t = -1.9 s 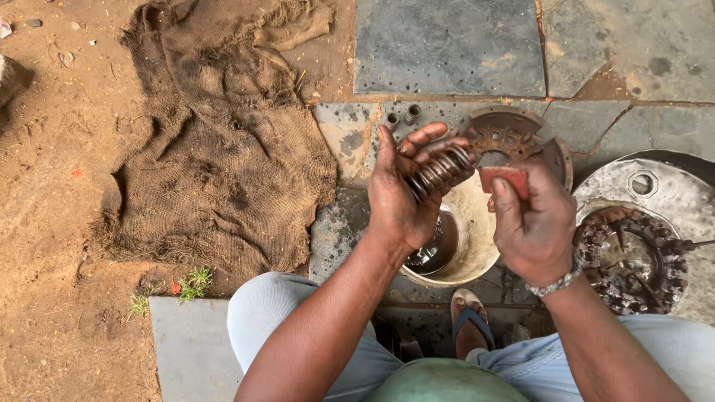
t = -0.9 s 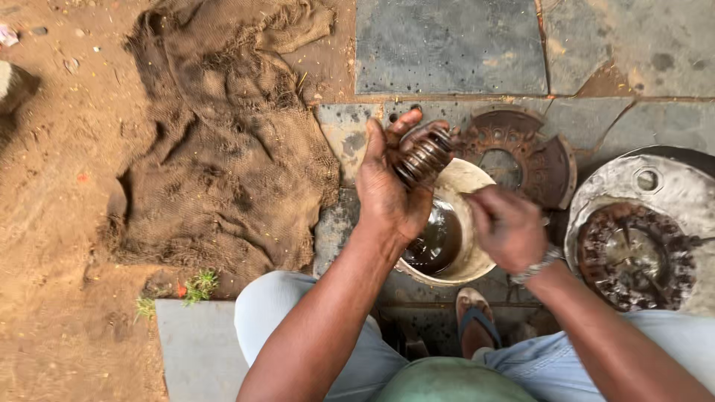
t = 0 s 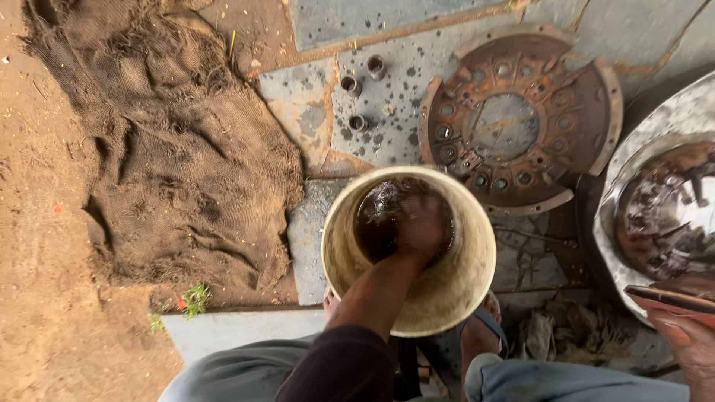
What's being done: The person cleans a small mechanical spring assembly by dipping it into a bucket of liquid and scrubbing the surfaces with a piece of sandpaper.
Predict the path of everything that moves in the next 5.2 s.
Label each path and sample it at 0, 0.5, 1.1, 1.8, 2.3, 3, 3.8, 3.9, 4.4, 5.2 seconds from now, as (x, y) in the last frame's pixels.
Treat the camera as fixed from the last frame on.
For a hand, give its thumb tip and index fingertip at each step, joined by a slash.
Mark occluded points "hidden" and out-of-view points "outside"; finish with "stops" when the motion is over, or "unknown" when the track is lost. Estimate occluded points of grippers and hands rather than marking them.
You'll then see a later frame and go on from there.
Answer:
metal coil spring: hidden hidden (431, 286) (418, 251) (371, 298) (395, 287) (420, 275) (426, 268) (422, 269) (417, 270)
piece of red sandpaper: (670, 304) (646, 296) (524, 265) (472, 279) (480, 274) (443, 242) (472, 241) (465, 264) (434, 290) hidden
left hand: (443, 224)/(441, 198) (442, 231)/(439, 207) (453, 329)/(425, 236) (410, 278)/(405, 226) (386, 260)/(384, 243) (427, 251)/(423, 245) (404, 244)/(411, 241) (406, 243)/(415, 241) (411, 256)/(410, 248) (415, 314)/(417, 293)
right hand: (603, 289)/(607, 274) (577, 289)/(578, 265) (497, 258)/(493, 255) (466, 252)/(440, 239) (492, 258)/(453, 229) (445, 269)/(431, 238) (468, 255)/(469, 230) (462, 274)/(461, 253) (438, 306)/(431, 256) (442, 265)/(445, 256)

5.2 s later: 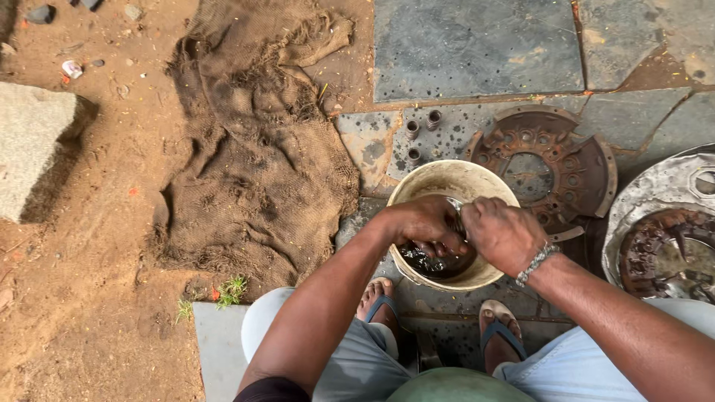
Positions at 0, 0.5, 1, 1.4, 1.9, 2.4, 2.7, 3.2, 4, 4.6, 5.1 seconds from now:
metal coil spring: (456, 223) (461, 223) (467, 222) (470, 222) (474, 225) (478, 226) (465, 224) (469, 223) (475, 222) (497, 196) (478, 214)
left hand: (455, 252)/(455, 244) (460, 220)/(453, 222) (480, 229)/(476, 232) (465, 230)/(452, 223) (465, 242)/(454, 235) (469, 236)/(456, 230) (490, 245)/(485, 250) (495, 248)/(488, 249) (473, 239)/(464, 211) (506, 217)/(499, 188) (467, 243)/(464, 210)
right hand: (475, 221)/(477, 214) (471, 244)/(490, 234) (490, 246)/(497, 241) (475, 233)/(478, 216) (484, 238)/(486, 224) (477, 246)/(489, 231) (482, 224)/(473, 205) (477, 207)/(474, 201) (481, 257)/(479, 247) (478, 236)/(474, 197) (508, 207)/(491, 198)

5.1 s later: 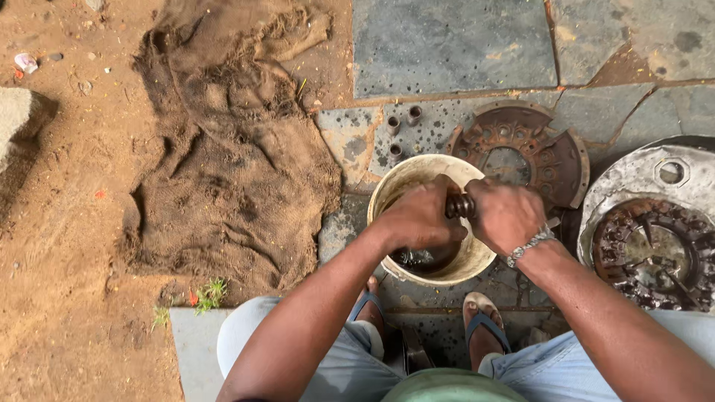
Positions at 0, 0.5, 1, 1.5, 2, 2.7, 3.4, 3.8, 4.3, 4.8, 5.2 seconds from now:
metal coil spring: (459, 205) (459, 209) (458, 212) (458, 215) (453, 210) (445, 206) (439, 203) (441, 194) (420, 179) (429, 186) (423, 186)
piece of red sandpaper: hidden hidden hidden hidden hidden (497, 201) (498, 180) hidden hidden hidden (487, 211)
left hand: (449, 235)/(446, 202) (457, 233)/(450, 220) (449, 235)/(443, 224) (443, 219)/(447, 206) (464, 232)/(446, 205) (445, 237)/(450, 227) (452, 223)/(442, 193) (447, 217)/(443, 174) (432, 201)/(421, 163) (437, 209)/(429, 165) (407, 174)/(430, 154)
right hand: (489, 199)/(472, 190) (458, 264)/(462, 255) (460, 250)/(466, 243) (464, 248)/(462, 240) (510, 215)/(498, 176) (498, 212)/(481, 200) (487, 185)/(492, 184) (422, 222)/(418, 218) (411, 236)/(407, 231) (437, 214)/(432, 203) (478, 194)/(477, 193)

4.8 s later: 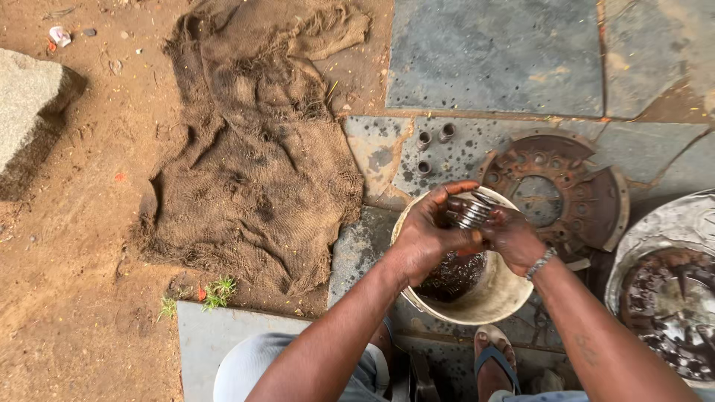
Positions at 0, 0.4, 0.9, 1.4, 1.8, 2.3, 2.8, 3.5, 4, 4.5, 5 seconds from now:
metal coil spring: (474, 212) (469, 217) (492, 197) (488, 184) (485, 172) (501, 175) (482, 145) (512, 171) (491, 187) (516, 196) (517, 180)
piece of red sandpaper: hidden (536, 243) (534, 193) hidden hidden hidden (557, 204) (519, 222) (487, 225) hidden hidden
left hand: (480, 241)/(478, 187) (452, 202)/(482, 180) (480, 167)/(499, 153) (468, 151)/(482, 147) (486, 139)/(498, 133) (483, 156)/(518, 139) (464, 123)/(480, 107) (509, 149)/(503, 133) (510, 146)/(526, 122) (524, 168)/(557, 145) (537, 166)/(550, 138)
right hand: (474, 230)/(469, 215) (529, 223)/(528, 221) (538, 235)/(532, 199) (487, 207)/(501, 159) (503, 224)/(516, 172) (522, 206)/(524, 150) (580, 226)/(570, 192) (504, 245)/(502, 191) (460, 236)/(450, 234) (505, 229)/(487, 238) (507, 223)/(505, 222)

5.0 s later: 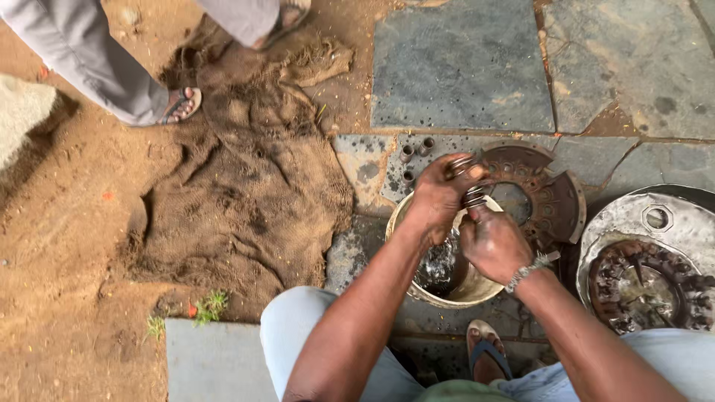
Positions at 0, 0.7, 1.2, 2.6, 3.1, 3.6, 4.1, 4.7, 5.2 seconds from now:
metal coil spring: (467, 183) (462, 190) (461, 179) (457, 219) (449, 217) (451, 213) (459, 206) (451, 199) (474, 210)
piece of red sandpaper: hidden hidden hidden hidden hidden (456, 237) (468, 234) (496, 253) hidden
left hand: (478, 168)/(483, 156) (468, 169)/(471, 169) (450, 162)/(458, 162) (439, 182)/(444, 188) (452, 195)/(444, 189) (441, 179)/(441, 181) (466, 168)/(475, 154) (435, 174)/(435, 175) (470, 194)/(466, 202)
right hand: (464, 221)/(463, 223) (457, 265)/(465, 225) (447, 228)/(457, 215) (440, 267)/(453, 241) (447, 273)/(449, 252) (441, 268)/(440, 240) (479, 235)/(448, 232) (494, 256)/(483, 253) (485, 241)/(495, 219)

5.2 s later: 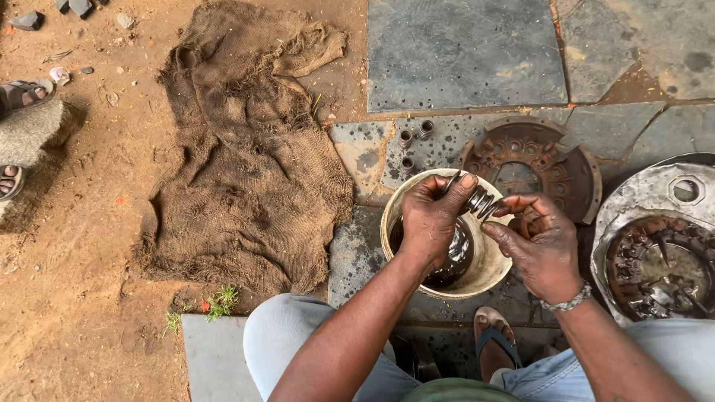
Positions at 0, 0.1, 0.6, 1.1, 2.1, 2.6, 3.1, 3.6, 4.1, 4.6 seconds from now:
metal coil spring: (475, 198) (475, 194) (471, 199) (468, 197) (485, 216) (478, 212) (482, 219) (485, 219) (487, 218) (478, 216)
left hand: (468, 182)/(465, 190) (469, 186)/(466, 192) (478, 214)/(483, 202) (470, 206)/(468, 204) (495, 252)/(478, 198) (479, 235)/(464, 189) (482, 239)/(469, 196) (480, 247)/(474, 194) (483, 246)/(476, 193) (480, 243)/(467, 188)
right hand: (488, 230)/(500, 205) (490, 222)/(503, 208) (499, 217)/(499, 206) (510, 218)/(508, 202) (488, 223)/(501, 223) (487, 238)/(494, 200) (486, 243)/(492, 201) (488, 241)/(499, 203) (489, 242)/(499, 206) (487, 243)/(489, 204)

